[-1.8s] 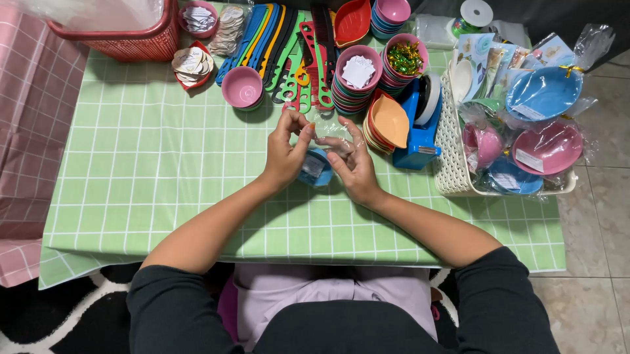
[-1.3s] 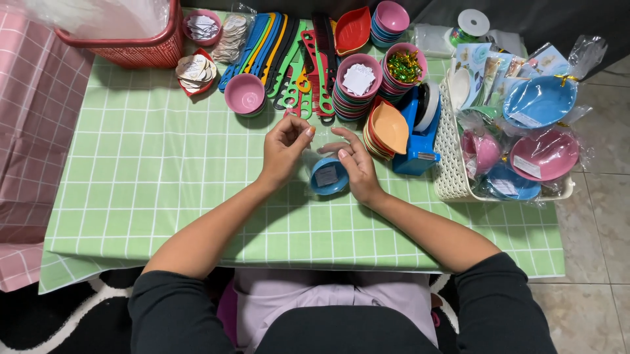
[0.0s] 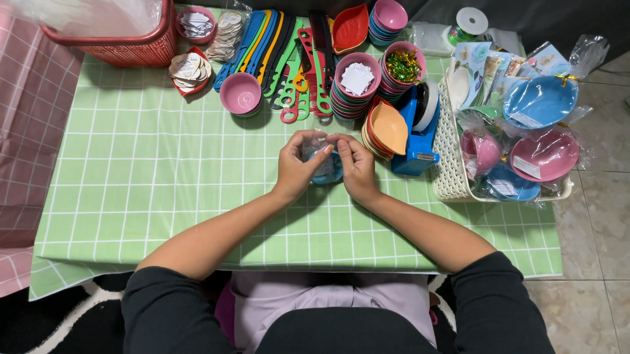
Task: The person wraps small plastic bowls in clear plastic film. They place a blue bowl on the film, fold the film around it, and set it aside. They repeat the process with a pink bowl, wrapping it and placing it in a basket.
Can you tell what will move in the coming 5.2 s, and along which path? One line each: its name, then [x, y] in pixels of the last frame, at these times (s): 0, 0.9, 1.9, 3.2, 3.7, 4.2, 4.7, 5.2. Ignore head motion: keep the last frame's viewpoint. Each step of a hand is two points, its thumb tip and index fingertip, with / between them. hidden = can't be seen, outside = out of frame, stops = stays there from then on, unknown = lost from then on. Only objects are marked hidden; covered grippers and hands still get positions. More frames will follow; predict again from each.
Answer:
small blue bowl in clear plastic bag: [324, 166] [324, 184] [334, 175] [334, 179] [334, 191] [337, 199] [337, 191] [322, 174]
left hand: [332, 147]/[324, 135] [324, 144]/[324, 146] [328, 143]/[323, 134] [333, 152]/[329, 132] [342, 176]/[345, 167] [340, 183]/[347, 179] [340, 181]/[348, 176] [317, 158]/[328, 154]
right hand: [342, 140]/[328, 139] [332, 151]/[323, 160] [342, 146]/[331, 153] [329, 157]/[332, 166] [335, 164]/[319, 152] [334, 159]/[323, 157] [349, 137]/[340, 128] [425, 79]/[416, 66]

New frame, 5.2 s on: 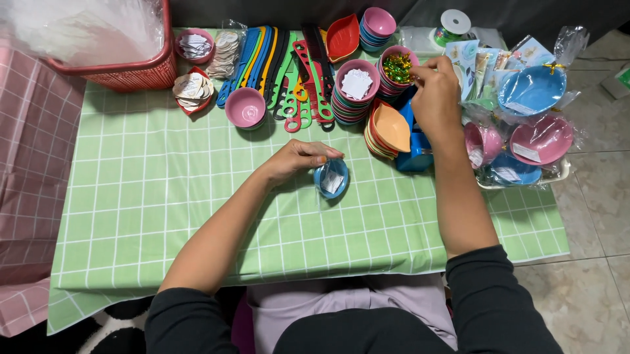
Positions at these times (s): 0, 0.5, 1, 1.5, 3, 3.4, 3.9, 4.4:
gold twist tie: hidden hidden [410, 58] [323, 145] [321, 157] [326, 156] [322, 150] [327, 155]
left hand: [325, 163]/[335, 158] [325, 161]/[335, 158] [328, 160]/[336, 151] [323, 147]/[326, 135] [321, 155]/[329, 146] [328, 152]/[326, 139] [325, 140]/[322, 133] [327, 146]/[324, 139]
right hand: [420, 79]/[411, 68] [418, 76]/[412, 68] [424, 62]/[410, 54] [336, 146]/[327, 147] [328, 157]/[327, 154] [328, 150]/[326, 154] [330, 143]/[325, 152] [328, 150]/[330, 151]

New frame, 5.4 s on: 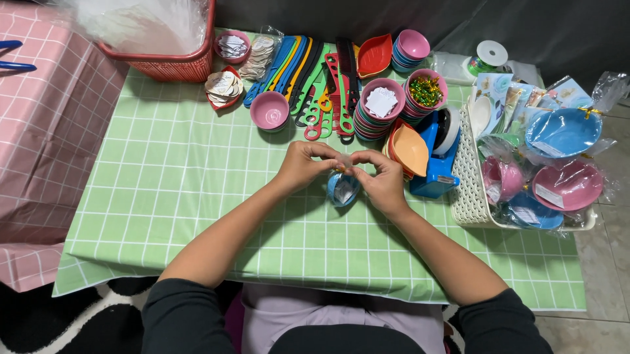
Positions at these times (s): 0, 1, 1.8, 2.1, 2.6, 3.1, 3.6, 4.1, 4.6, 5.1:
left hand: [342, 165]/[343, 161] [341, 165]/[340, 158] [344, 165]/[344, 167] [344, 165]/[345, 155] [349, 168]/[353, 160] [343, 168]/[348, 167] [355, 171]/[350, 161] [349, 170]/[342, 168] stops
right hand: [341, 168]/[346, 159] [345, 165]/[350, 163] [342, 171]/[347, 171] [341, 169]/[346, 170] [352, 161]/[354, 161] [355, 157]/[353, 153] [357, 156]/[355, 158] [358, 153]/[355, 156] [342, 154]/[343, 150] [348, 152]/[346, 147]

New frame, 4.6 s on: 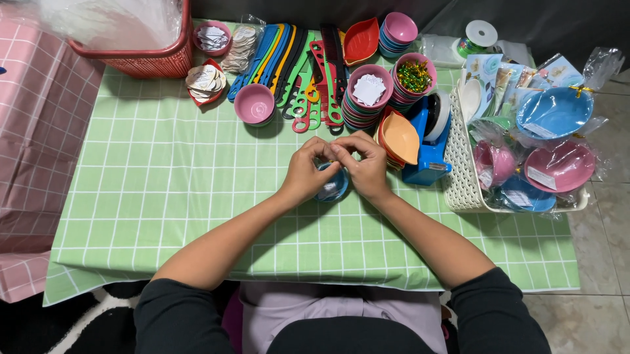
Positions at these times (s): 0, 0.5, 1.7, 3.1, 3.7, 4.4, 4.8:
small blue bowl in clear plastic bag: [332, 183] [331, 183] [332, 179] [331, 181] [330, 186] [337, 181] [451, 180]
left hand: [339, 162]/[332, 161] [340, 159]/[334, 156] [336, 154]/[333, 152] [330, 151]/[336, 154] [336, 158]/[336, 157] [332, 166]/[344, 150] [335, 158]/[340, 154]
right hand: [331, 145]/[331, 141] [338, 143]/[335, 138] [338, 151]/[344, 133] [342, 153]/[351, 134] [339, 159]/[344, 138] [351, 162]/[351, 159] [498, 171]/[506, 176]

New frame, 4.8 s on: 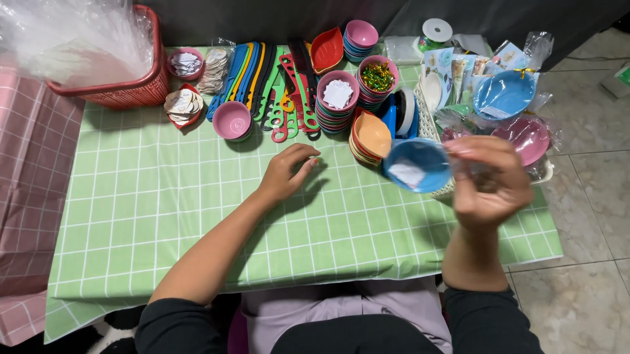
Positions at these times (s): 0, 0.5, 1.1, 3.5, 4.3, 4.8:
small blue bowl in clear plastic bag: [417, 165] [563, 68] [457, 86] stops
empty clear plastic bag: hidden hidden hidden hidden [304, 188] [312, 207]
left hand: [315, 160]/[319, 156] [312, 160]/[317, 161] [313, 163]/[316, 164] [81, 21]/[80, 26] [259, 149]/[283, 163] [304, 176]/[300, 161]
right hand: [457, 152]/[462, 155] [625, 60]/[604, 64] [478, 70]/[448, 61] [311, 191]/[304, 179] [326, 168]/[321, 177] [319, 175]/[316, 160]

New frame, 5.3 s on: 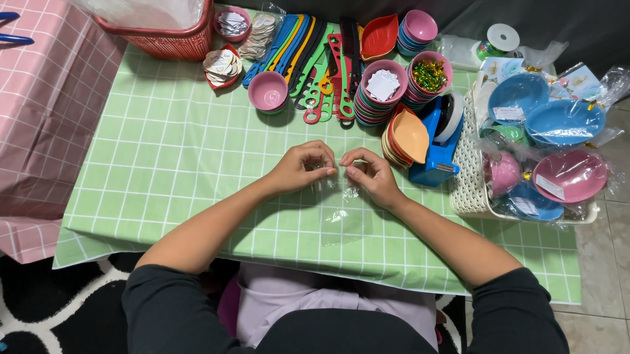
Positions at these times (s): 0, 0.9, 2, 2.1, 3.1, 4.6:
empty clear plastic bag: [342, 205] [327, 198] [324, 202] [322, 203] [324, 200] [330, 194]
small pink bowl: [268, 89] [268, 89] [268, 93] [293, 104] [330, 136] [341, 139]
left hand: [334, 170]/[328, 170] [284, 106]/[282, 101] [249, 90]/[251, 75] [277, 103]/[277, 85] [320, 138]/[319, 112] [327, 162]/[327, 131]
right hand: [347, 167]/[346, 163] [351, 170]/[355, 183] [343, 176]/[348, 180] [341, 172]/[343, 177] [341, 169]/[335, 167] [349, 156]/[357, 120]

